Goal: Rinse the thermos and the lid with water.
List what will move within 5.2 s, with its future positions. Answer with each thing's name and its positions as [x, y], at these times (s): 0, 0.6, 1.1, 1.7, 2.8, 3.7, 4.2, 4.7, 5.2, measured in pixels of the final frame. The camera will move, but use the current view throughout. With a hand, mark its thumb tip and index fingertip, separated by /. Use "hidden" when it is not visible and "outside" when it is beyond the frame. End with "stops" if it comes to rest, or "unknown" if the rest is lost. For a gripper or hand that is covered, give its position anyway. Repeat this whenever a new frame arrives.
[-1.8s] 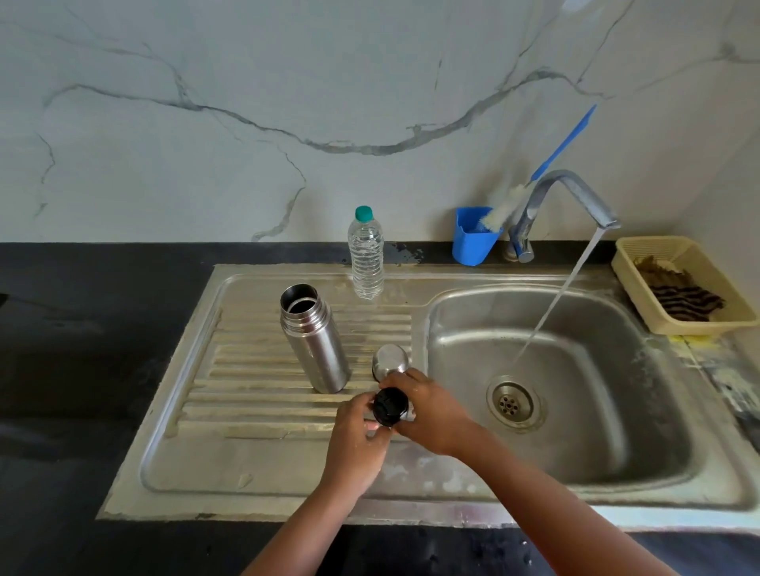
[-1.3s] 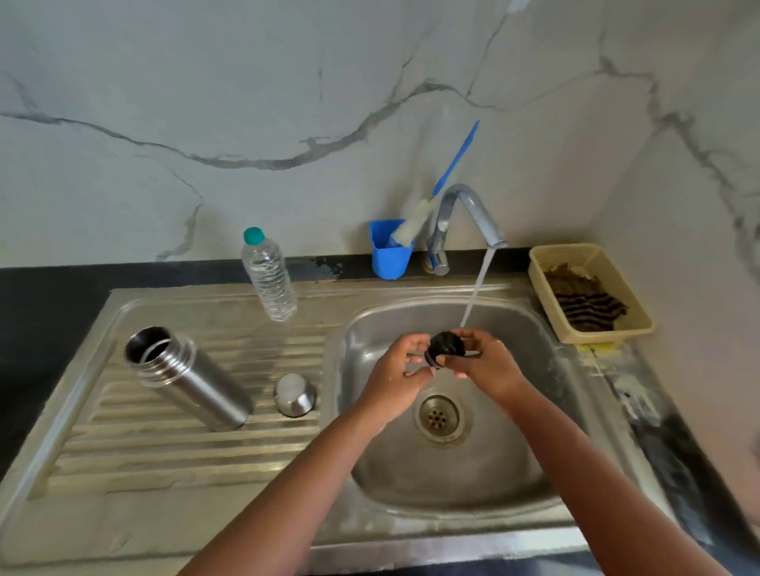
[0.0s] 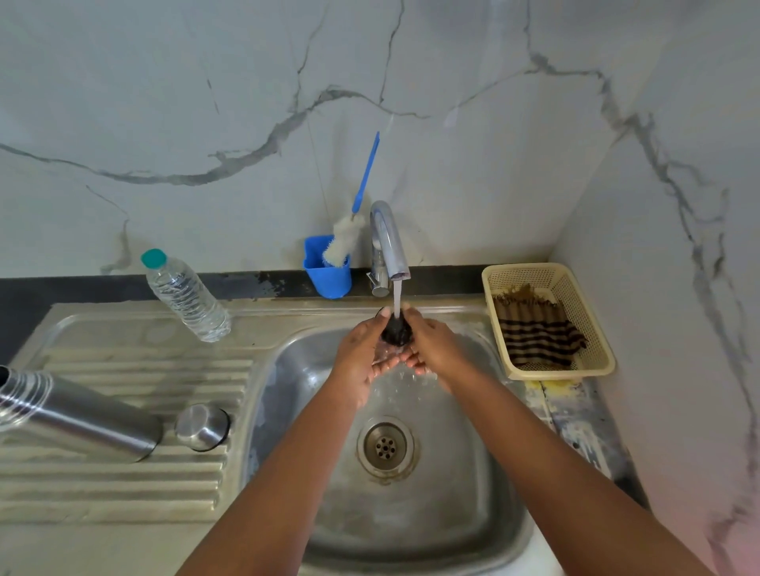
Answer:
black thermos stopper: [397, 331] [393, 325] [389, 324] [398, 324] [405, 320] [400, 378] [395, 361] [359, 401] [355, 453]
left hand: [391, 313]/[395, 324] [412, 351]/[401, 314] [385, 330]/[392, 311] [389, 309]/[404, 312] [382, 309]/[397, 312] [345, 393]/[350, 389] [301, 403]/[308, 400] [293, 416]/[298, 413] [262, 430]/[270, 421]
right hand: [407, 305]/[399, 342] [420, 331]/[416, 318] [391, 341]/[398, 312] [404, 329]/[400, 298] [400, 332]/[393, 301] [385, 396]/[399, 363] [373, 385]/[386, 361] [346, 418]/[356, 383] [356, 463]/[356, 439]

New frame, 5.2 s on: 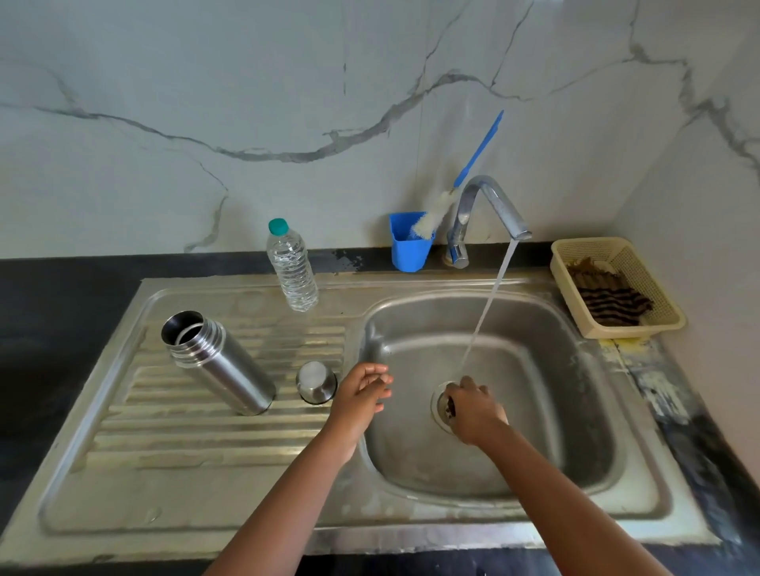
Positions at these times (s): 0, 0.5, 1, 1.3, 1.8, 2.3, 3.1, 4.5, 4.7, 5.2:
black thermos stopper: [451, 406] [377, 397] [299, 435] stops
steel cup lid: [316, 381] [316, 381] [316, 381] [316, 380] [339, 357] [485, 308] [501, 292] [492, 283] [495, 288] [490, 291]
left hand: [382, 380]/[386, 373] [328, 406]/[334, 395] [258, 444]/[264, 435] [274, 423]/[278, 410] [331, 365]/[330, 346] [482, 305]/[485, 285] [499, 280]/[508, 282] [484, 262]/[498, 273] [489, 258]/[514, 280] [484, 282]/[491, 274]
right hand: [455, 413]/[450, 394] [371, 416]/[363, 369] [302, 465]/[284, 415] [312, 385]/[304, 358] [343, 376]/[334, 336] [481, 312]/[496, 288] [510, 275]/[498, 282] [500, 299]/[492, 286] [512, 298]/[502, 297] [514, 309]/[508, 301]

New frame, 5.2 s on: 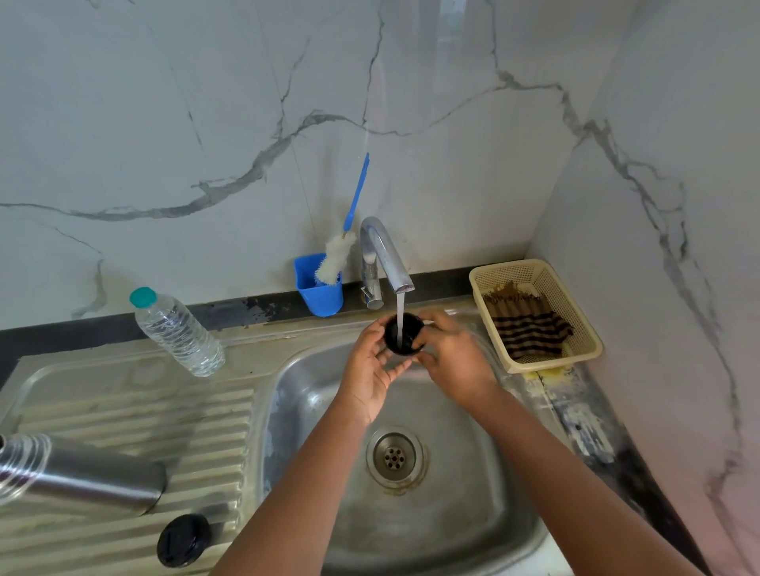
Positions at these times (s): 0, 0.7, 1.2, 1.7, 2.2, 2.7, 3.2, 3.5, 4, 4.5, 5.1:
steel cup lid: [404, 334] [417, 339] [395, 353] [397, 330] [404, 343] [400, 393] [367, 447] [266, 417] [205, 460] stops
left hand: [386, 331]/[397, 320] [428, 330]/[415, 316] [363, 330]/[388, 341] [365, 329]/[391, 336] [384, 336]/[392, 337] [361, 390]/[361, 392] [332, 442]/[335, 435] [258, 461]/[256, 449] [191, 505]/[187, 475] [217, 450]/[219, 430] [366, 335]/[358, 316]
right hand: [424, 357]/[416, 347] [434, 339]/[410, 364] [403, 371]/[406, 357] [403, 353]/[408, 343] [421, 338]/[405, 350] [391, 416]/[401, 374] [357, 466]/[369, 418] [261, 440]/[260, 403] [203, 482]/[186, 444] [277, 438]/[259, 420] [406, 318]/[403, 313]

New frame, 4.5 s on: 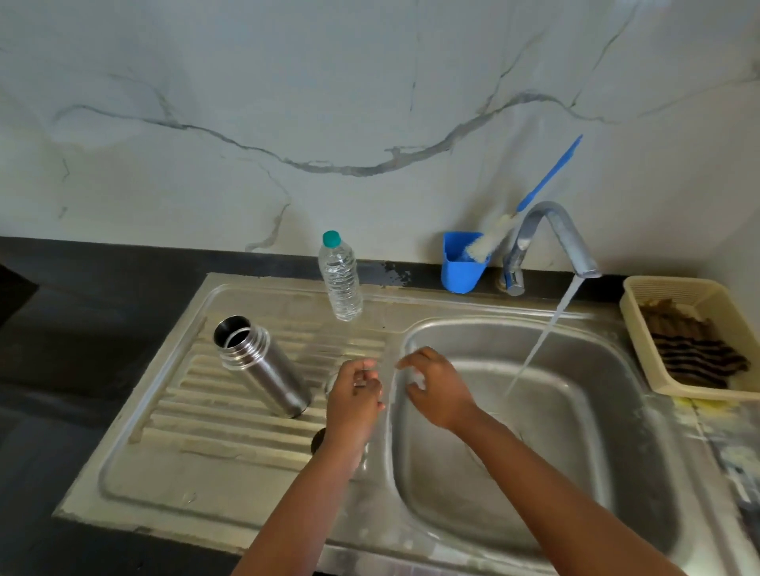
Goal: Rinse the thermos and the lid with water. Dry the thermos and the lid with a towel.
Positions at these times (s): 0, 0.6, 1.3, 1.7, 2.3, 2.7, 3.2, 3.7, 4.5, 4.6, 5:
brown checked towel: [691, 347] [691, 347] [691, 347] [691, 347] [691, 347] [691, 347] [691, 347] [667, 341] [706, 331] [675, 362] [537, 404]
left hand: [373, 380]/[378, 364] [509, 316]/[499, 298] [517, 315]/[519, 287] [526, 308]/[519, 281] [533, 381]/[552, 384] [563, 429]/[558, 395] [625, 410]/[621, 386] [665, 384]/[657, 366] [700, 352]/[666, 279] [713, 363]/[681, 288] [533, 363]/[512, 366]
right hand: [413, 388]/[398, 368] [551, 310]/[546, 305] [519, 274]/[523, 279] [521, 274]/[524, 279] [616, 397]/[619, 392] [601, 438]/[597, 401] [702, 389]/[694, 380] [695, 369]/[671, 345] [759, 321]/[754, 302] [719, 349]/[710, 330] [616, 363]/[545, 372]

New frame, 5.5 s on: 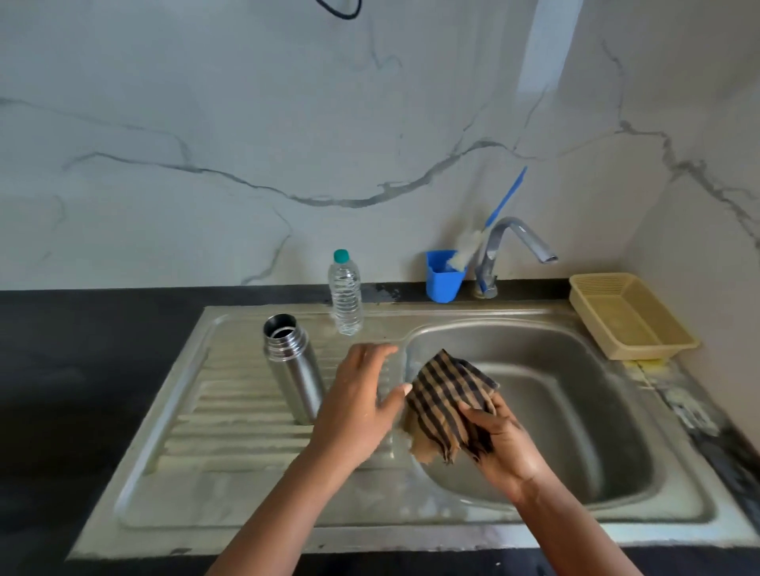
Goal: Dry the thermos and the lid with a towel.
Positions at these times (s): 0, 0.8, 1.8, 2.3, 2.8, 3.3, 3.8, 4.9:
steel thermos: [296, 371] [301, 373] [375, 361] [382, 365] [378, 380] [392, 376] [376, 397] [385, 404]
brown checked towel: [450, 404] [428, 406] [413, 339] [429, 346] [405, 370] [371, 387] [367, 383] [394, 370]
left hand: [408, 386]/[399, 349] [308, 356]/[266, 301] [334, 358]/[319, 356] [314, 355]/[322, 374] [316, 366]/[316, 386] [314, 371]/[326, 386] [388, 422]/[346, 388] [397, 437]/[378, 389]
right hand: [458, 411]/[455, 382] [435, 415]/[435, 388] [434, 371]/[418, 322] [436, 382]/[427, 342] [409, 399]/[404, 366] [377, 426]/[359, 394] [395, 395]/[362, 365] [415, 424]/[387, 370]

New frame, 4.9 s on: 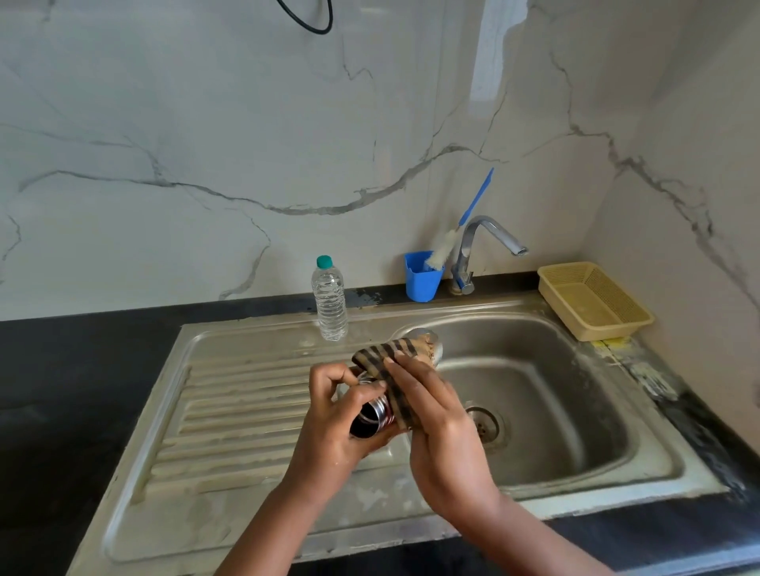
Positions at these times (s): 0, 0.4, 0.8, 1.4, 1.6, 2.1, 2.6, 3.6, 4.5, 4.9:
steel thermos: [382, 400] [404, 402] [415, 385] [387, 386] [403, 381] [412, 398] [395, 403] [390, 420] [398, 403] [422, 422]
brown checked towel: [394, 362] [435, 378] [456, 364] [408, 381] [444, 371] [459, 391] [444, 399] [422, 414] [477, 388] [396, 407]
left hand: [402, 427]/[381, 382] [400, 438]/[376, 386] [359, 372]/[353, 361] [336, 372]/[347, 390] [336, 372]/[346, 386] [356, 384]/[361, 376] [317, 377]/[324, 403] [349, 383]/[353, 389] [323, 365]/[341, 394] [358, 377]/[357, 396]
right hand: [419, 412]/[387, 363] [437, 425]/[420, 357] [442, 393]/[442, 335] [418, 397]/[399, 348] [440, 386]/[436, 336] [456, 421]/[437, 357] [455, 410]/[434, 362] [410, 474]/[392, 372] [470, 435]/[452, 361] [371, 449]/[376, 373]

